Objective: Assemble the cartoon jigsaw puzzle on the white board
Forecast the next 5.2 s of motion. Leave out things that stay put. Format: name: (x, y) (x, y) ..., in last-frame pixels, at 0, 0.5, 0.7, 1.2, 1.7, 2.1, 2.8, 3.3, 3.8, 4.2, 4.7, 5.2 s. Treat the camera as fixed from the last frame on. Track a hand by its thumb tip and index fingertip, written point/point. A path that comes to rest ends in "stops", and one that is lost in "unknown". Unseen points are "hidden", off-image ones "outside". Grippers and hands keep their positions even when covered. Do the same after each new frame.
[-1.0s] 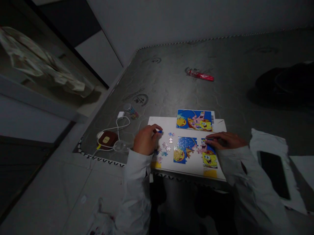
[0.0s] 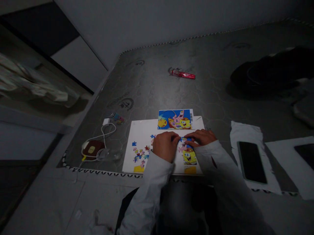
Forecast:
left hand: (178, 137)/(179, 137) (173, 140)/(172, 137) (173, 141)/(173, 138) (174, 141)/(174, 137) (174, 141)/(174, 137) (175, 140)/(174, 137) (175, 140)/(176, 138) (177, 141)/(179, 139) (148, 136)/(151, 134) (132, 136)/(135, 135) (132, 141)/(133, 136) (133, 154)/(134, 148)
right hand: (186, 140)/(184, 137) (185, 140)/(184, 137) (182, 139)/(182, 135) (180, 140)/(179, 137) (180, 139)/(178, 137) (180, 141)/(179, 138) (185, 137)/(181, 134) (187, 133)/(185, 129) (185, 140)/(184, 136) (184, 139)/(185, 135) (186, 134)/(186, 132) (186, 133)/(187, 134)

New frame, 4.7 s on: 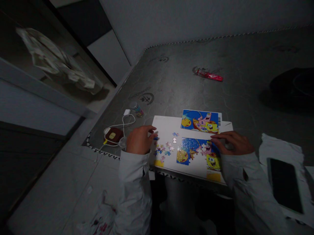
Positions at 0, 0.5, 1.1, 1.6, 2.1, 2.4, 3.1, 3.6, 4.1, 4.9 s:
light blue patterned jigsaw piece: (168, 153) (168, 153) (168, 153) (168, 153) (168, 153) (168, 154) (178, 142) (180, 143) stops
left hand: (154, 135)/(155, 130) (153, 147)/(155, 142) (162, 150)/(166, 143) (165, 159)/(168, 152) (164, 158)/(168, 152) (164, 157)/(168, 155) (177, 142)/(178, 140) (178, 142)/(179, 140) (177, 143)/(177, 143) (152, 142)/(150, 143)

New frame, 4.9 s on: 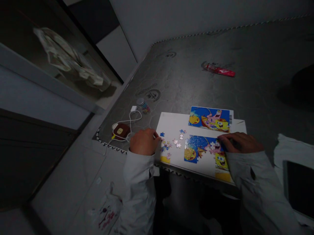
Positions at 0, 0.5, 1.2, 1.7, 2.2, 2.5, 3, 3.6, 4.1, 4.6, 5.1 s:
blue jigsaw corner piece: (162, 134) (163, 135) (187, 136) (188, 137) (188, 137) (188, 137) (188, 137) (188, 137) hidden hidden hidden
pink and blue jigsaw piece: (168, 156) (168, 156) (168, 156) (168, 156) (168, 156) (168, 156) (169, 156) (187, 148) (202, 140) (210, 140) (212, 140)
left hand: (159, 139)/(157, 140) (164, 137)/(161, 136) (187, 134)/(188, 133) (186, 135)/(186, 134) (166, 132)/(166, 130) (160, 142)/(161, 141) (168, 161)/(168, 156) (180, 156)/(181, 152) (201, 143)/(203, 141) (209, 143)/(211, 137) (213, 138)/(218, 131)
right hand: (220, 136)/(219, 137) (219, 136)/(218, 137) (217, 137)/(216, 137) (215, 138)/(212, 139) (220, 137)/(219, 139) (219, 137)/(219, 138) (219, 136)/(219, 137) (221, 134)/(220, 136) (219, 136)/(215, 139) (213, 140)/(210, 137) (212, 140)/(212, 141)

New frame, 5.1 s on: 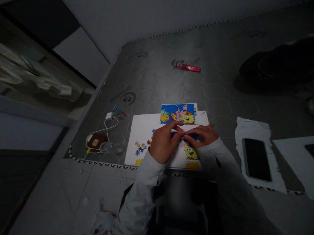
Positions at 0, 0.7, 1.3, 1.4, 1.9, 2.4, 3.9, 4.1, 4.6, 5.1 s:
pink and blue jigsaw piece: (183, 134) (180, 137) (180, 141) (180, 141) (181, 142) (181, 142) (174, 141) (174, 140) (176, 142) (179, 143)
left hand: (180, 132)/(184, 125) (179, 137)/(180, 135) (176, 142)/(178, 141) (176, 142)/(178, 141) (178, 143)/(178, 142) (178, 144)/(177, 142) (168, 140)/(170, 138) (170, 139)/(170, 137) (173, 143)/(171, 142) (176, 141)/(173, 139)
right hand: (183, 134)/(184, 135) (190, 131)/(189, 133) (185, 141)/(184, 140) (185, 141)/(184, 140) (184, 141)/(184, 140) (184, 141)/(184, 140) (179, 140)/(179, 139) (180, 140)/(180, 139) (180, 143)/(180, 139) (180, 147)/(181, 140)

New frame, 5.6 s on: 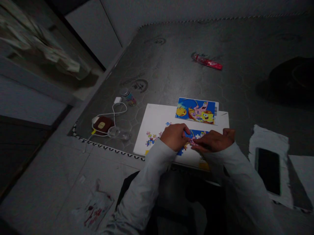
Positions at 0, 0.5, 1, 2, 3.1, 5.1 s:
pink and blue jigsaw piece: (192, 141) (193, 139) (199, 134) (203, 135) (200, 138) (193, 140)
left hand: (188, 140)/(189, 136) (188, 140)/(188, 136) (195, 127)/(197, 135) (201, 140)/(202, 135) (198, 139)/(197, 140) (149, 124)/(151, 122)
right hand: (192, 143)/(192, 140) (197, 138)/(196, 141) (209, 129)/(205, 131) (204, 131)/(206, 129) (200, 132)/(202, 130) (203, 128)/(204, 126)

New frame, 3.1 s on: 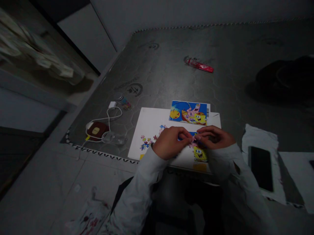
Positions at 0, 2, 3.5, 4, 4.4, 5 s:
pale pink patterned jigsaw piece: hidden (149, 141) (149, 141) (149, 141) (148, 141) (188, 138)
left hand: (192, 141)/(191, 141) (144, 127)/(145, 126) (139, 150)/(143, 148) (139, 147)/(145, 145) (144, 147)/(148, 145) (186, 142)/(188, 136)
right hand: (193, 134)/(196, 132) (197, 130)/(197, 127) (195, 128)/(196, 127) (195, 129)/(196, 127) (195, 129)/(196, 128) (198, 128)/(196, 128)

